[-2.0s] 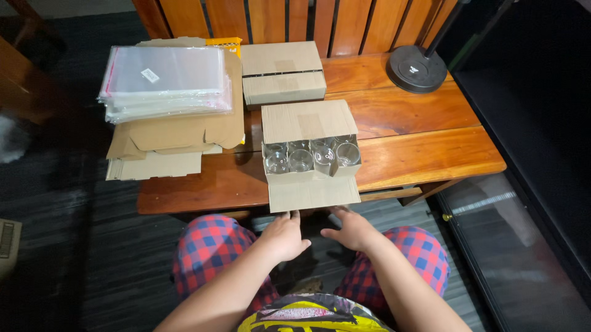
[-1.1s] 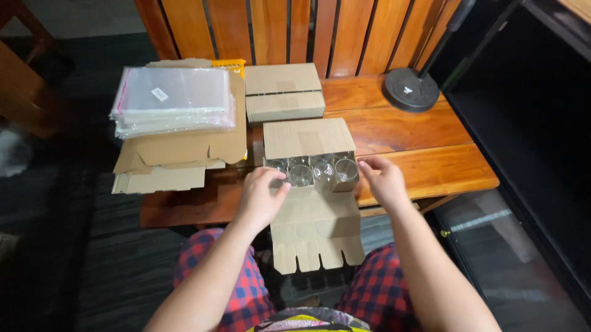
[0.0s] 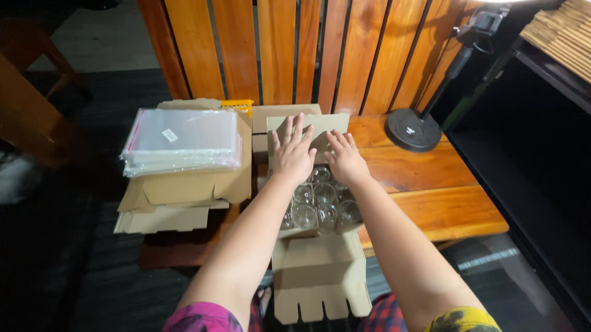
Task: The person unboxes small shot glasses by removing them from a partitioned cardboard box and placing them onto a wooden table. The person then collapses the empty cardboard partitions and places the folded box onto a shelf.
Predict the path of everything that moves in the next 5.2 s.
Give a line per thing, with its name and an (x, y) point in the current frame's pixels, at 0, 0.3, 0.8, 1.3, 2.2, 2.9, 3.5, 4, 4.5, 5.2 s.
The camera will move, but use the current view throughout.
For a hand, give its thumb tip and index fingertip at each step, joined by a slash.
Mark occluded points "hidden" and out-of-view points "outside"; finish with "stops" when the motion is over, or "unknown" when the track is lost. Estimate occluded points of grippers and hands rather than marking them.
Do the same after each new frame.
left hand: (314, 149)/(312, 128) (311, 142)/(307, 127) (310, 144)/(309, 131) (315, 180)/(312, 168) (319, 222)/(322, 201) stops
right hand: (325, 154)/(328, 134) (326, 149)/(330, 132) (330, 147)/(327, 139) (352, 188)/(354, 180) (321, 228)/(326, 197) (322, 231)/(329, 199) (321, 231)/(331, 206) stops

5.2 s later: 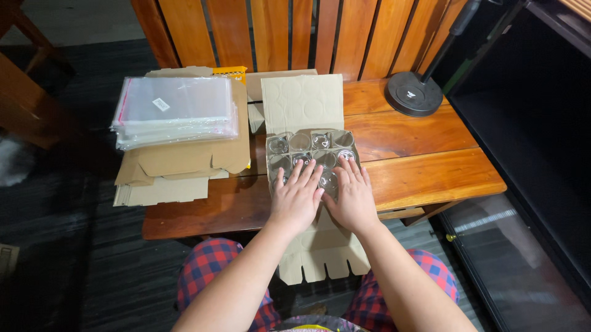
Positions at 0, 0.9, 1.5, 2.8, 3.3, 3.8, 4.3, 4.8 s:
clear shot glass: (327, 182) (332, 175) (374, 159) (453, 122) (456, 113) stops
left hand: (321, 189)/(322, 167) (320, 175)/(326, 163) (364, 156)/(345, 156) (459, 132)/(449, 114) (458, 120)/(447, 112) (448, 125)/(435, 115) (369, 132)/(367, 123) (350, 180)/(351, 168)
right hand: (323, 198)/(334, 172) (321, 191)/(338, 166) (364, 170)/(389, 147) (452, 128)/(465, 121) (452, 116)/(466, 112) (458, 126)/(480, 120) (392, 150)/(397, 145) (355, 184)/(360, 166)

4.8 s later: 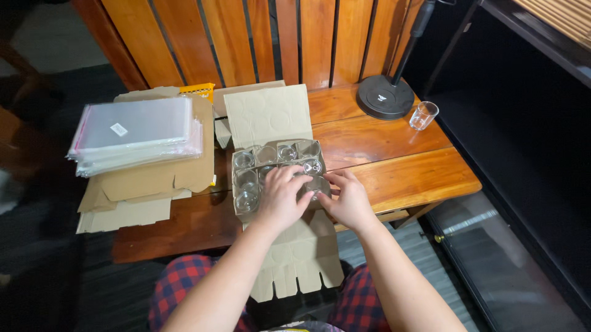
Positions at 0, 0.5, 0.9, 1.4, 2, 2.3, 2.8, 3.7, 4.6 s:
left hand: (311, 193)/(311, 180) (310, 195)/(308, 178) (308, 196)/(306, 177) (308, 195)/(307, 177) (308, 195)/(307, 177) (308, 196)/(307, 177) (308, 196)/(306, 177) (308, 196)/(306, 177) (319, 193)/(314, 163)
right hand: (317, 196)/(323, 177) (313, 199)/(323, 175) (310, 200)/(323, 175) (312, 200)/(324, 175) (312, 200)/(324, 177) (311, 200)/(324, 177) (312, 201)/(323, 176) (312, 202)/(322, 177) (317, 189)/(328, 162)

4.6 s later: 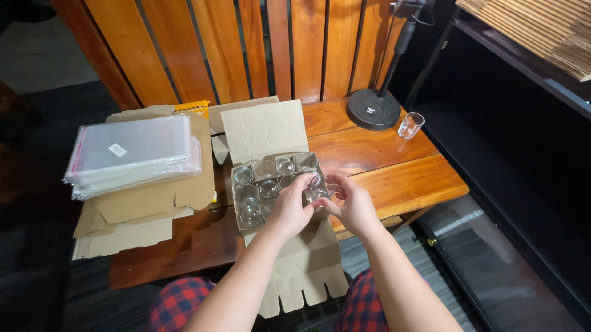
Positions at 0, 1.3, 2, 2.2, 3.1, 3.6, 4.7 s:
clear shot glass: (319, 189) (390, 147) (396, 128) stops
left hand: (321, 204)/(315, 176) (384, 155)/(384, 133) (395, 134)/(394, 119) (395, 133)/(392, 119) (400, 136)/(391, 120) (376, 152)/(375, 142) (290, 188)/(282, 176)
right hand: (319, 200)/(327, 173) (389, 154)/(404, 137) (395, 132)/(409, 123) (395, 131)/(408, 123) (394, 132)/(406, 128) (384, 156)/(382, 146) (293, 195)/(297, 174)

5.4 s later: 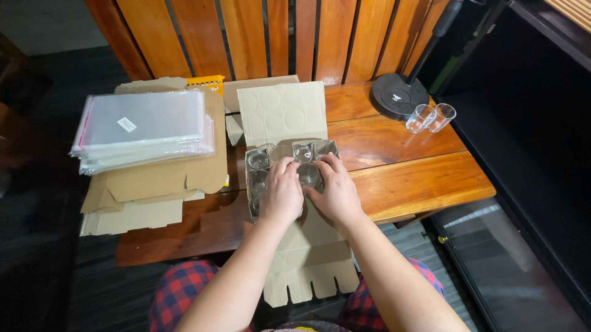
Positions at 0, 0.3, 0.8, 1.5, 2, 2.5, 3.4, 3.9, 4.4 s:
clear shot glass: (307, 175) (308, 175) (308, 175) (308, 175) (308, 176) (309, 176) (309, 175) (309, 176) (330, 167)
left hand: (296, 175)/(297, 166) (295, 176)/(297, 166) (296, 176)/(297, 166) (296, 178)/(298, 166) (296, 179)/(297, 166) (296, 181)/(297, 166) (296, 185)/(297, 166) (297, 185)/(297, 166) (323, 181)/(319, 154)
right hand: (308, 193)/(315, 165) (308, 193)/(315, 165) (308, 193)/(315, 166) (308, 193)/(316, 165) (310, 194)/(316, 166) (310, 194)/(315, 166) (308, 193)/(314, 166) (309, 190)/(319, 168) (325, 184)/(340, 156)

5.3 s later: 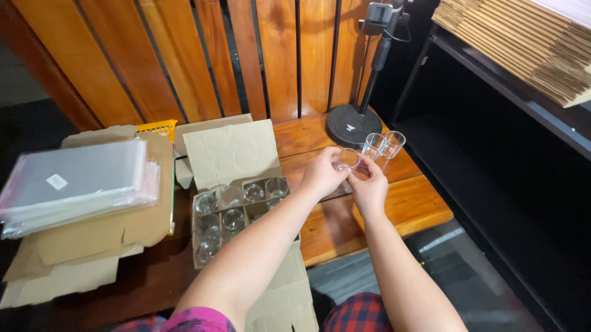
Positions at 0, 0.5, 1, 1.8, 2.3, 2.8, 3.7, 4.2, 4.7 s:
clear shot glass: (347, 161) (351, 149) stops
left hand: (348, 170)/(340, 151) (355, 159)/(346, 143) (358, 154)/(348, 141) (329, 186)/(322, 170) (264, 221)/(264, 210) (270, 223)/(270, 212) (269, 223)/(266, 206) stops
right hand: (345, 171)/(360, 155) (351, 157)/(363, 147) (354, 154)/(364, 151) (345, 180)/(361, 164) (291, 211)/(296, 194) (274, 227)/(275, 203) stops

